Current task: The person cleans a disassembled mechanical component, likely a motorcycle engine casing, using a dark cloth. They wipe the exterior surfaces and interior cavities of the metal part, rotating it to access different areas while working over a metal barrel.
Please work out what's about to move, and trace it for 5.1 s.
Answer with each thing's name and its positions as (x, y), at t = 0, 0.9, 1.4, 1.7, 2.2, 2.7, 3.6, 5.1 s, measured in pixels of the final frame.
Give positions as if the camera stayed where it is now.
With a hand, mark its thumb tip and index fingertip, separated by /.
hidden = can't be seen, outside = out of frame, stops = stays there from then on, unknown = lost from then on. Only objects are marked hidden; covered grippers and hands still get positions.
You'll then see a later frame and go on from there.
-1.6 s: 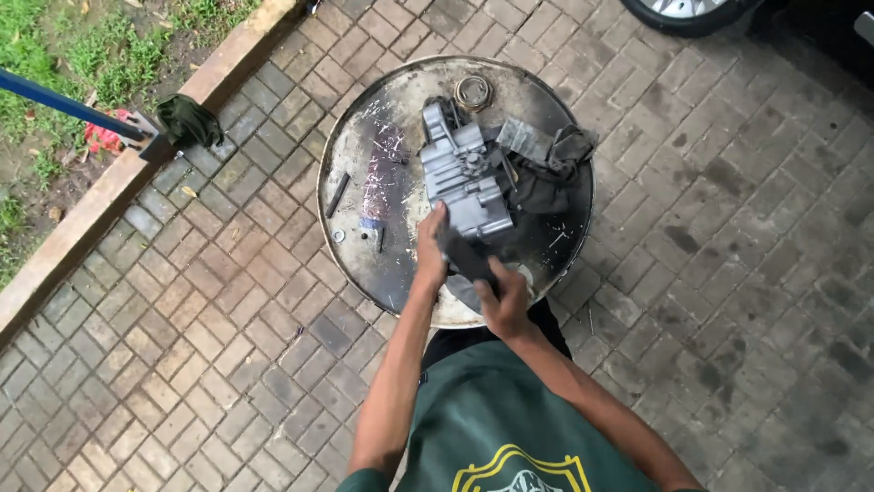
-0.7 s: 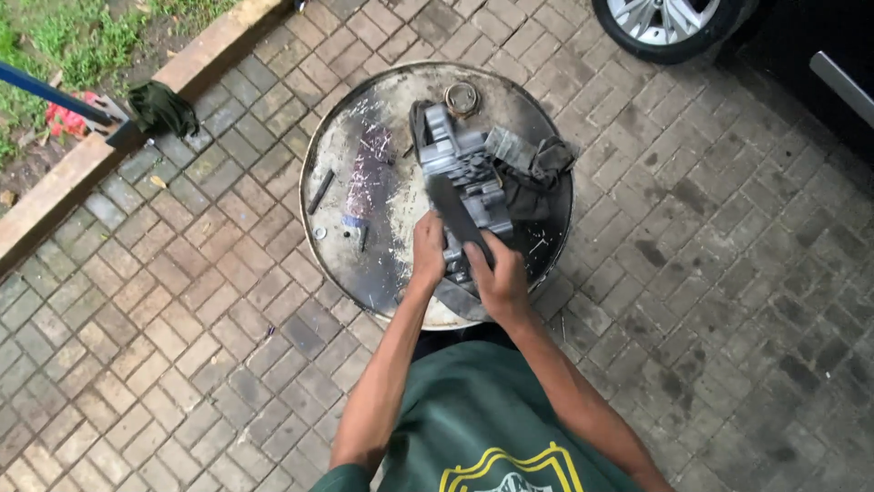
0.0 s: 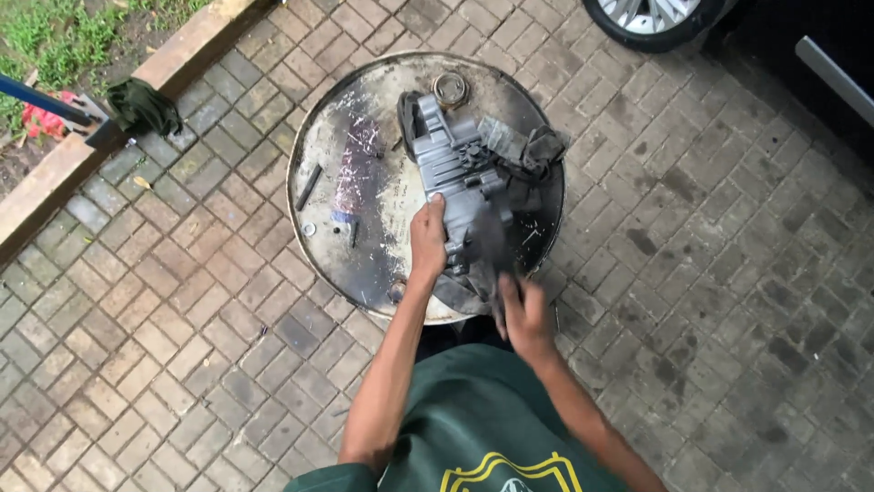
flat dark metal bar: (494, 262) (525, 275) (485, 262) (479, 226) (479, 257) (482, 264) (476, 261) (486, 238)
left hand: (438, 200)/(450, 222) (442, 192)/(452, 215) (436, 190)/(453, 215) (432, 192)/(446, 215) (425, 196)/(439, 213) (430, 192)/(442, 210) (422, 195)/(440, 202) (435, 186)/(450, 205)
right hand: (511, 277)/(497, 309) (540, 262)/(518, 282) (498, 283)/(479, 307) (492, 244)/(474, 270) (491, 272)/(474, 300) (497, 281)/(477, 311) (488, 280)/(473, 317) (502, 249)/(482, 284)

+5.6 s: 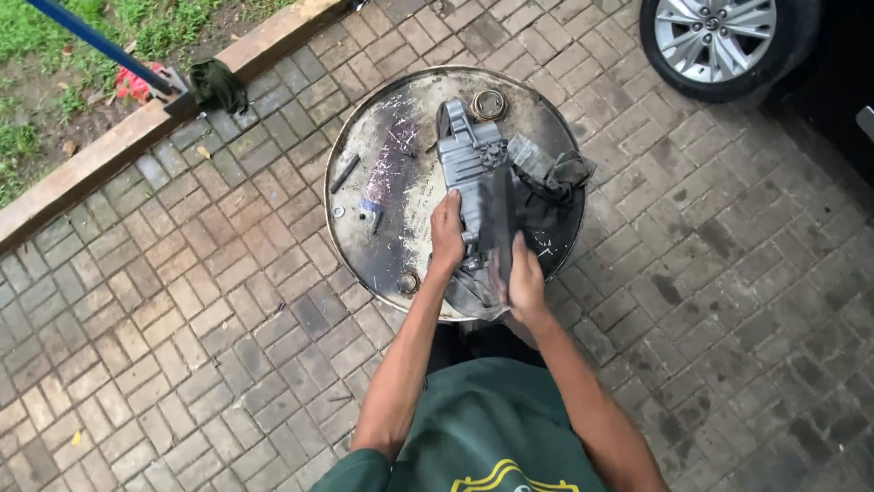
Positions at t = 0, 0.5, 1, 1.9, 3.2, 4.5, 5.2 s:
flat dark metal bar: (501, 230) (516, 230) (501, 244) (491, 257) (469, 243) (474, 218) (486, 254)
left hand: (456, 193)/(471, 209) (468, 189)/(482, 198) (450, 190)/(465, 205) (438, 187)/(442, 189) (431, 207)/(427, 195) (442, 227)/(432, 210) (440, 204)/(440, 191)
right hand: (522, 234)/(495, 268) (539, 232)/(511, 269) (520, 243)/(501, 290) (515, 254)/(506, 296) (480, 252)/(483, 270) (495, 227)/(505, 261) (511, 260)/(509, 303)

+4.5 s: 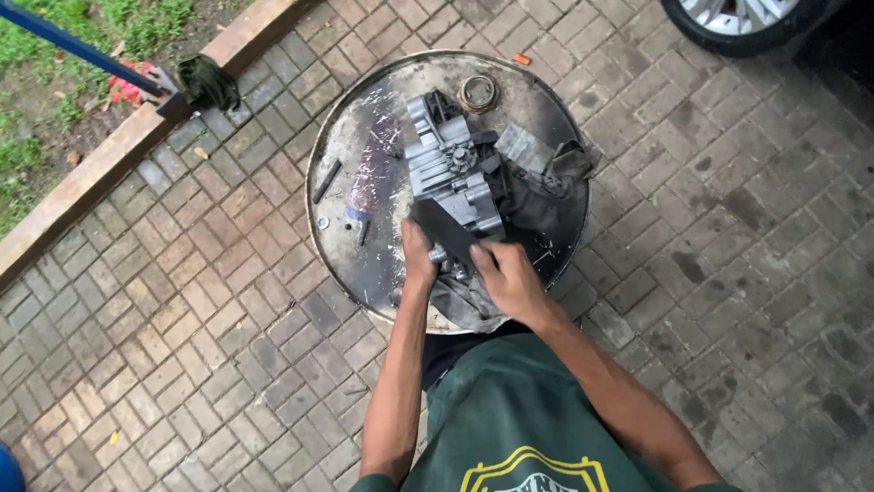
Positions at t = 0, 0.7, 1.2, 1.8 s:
gray metal engine casing: (453, 180) (443, 180) (435, 177) (439, 169)
flat dark metal bar: (451, 235) (470, 270) (458, 260) (457, 234)
left hand: (430, 230)/(421, 210) (418, 215)/(420, 198) (400, 207)/(411, 199) (404, 198)/(426, 223)
right hand: (474, 245)/(489, 280) (498, 275)/(497, 323) (480, 266)/(483, 317) (474, 243)/(482, 281)

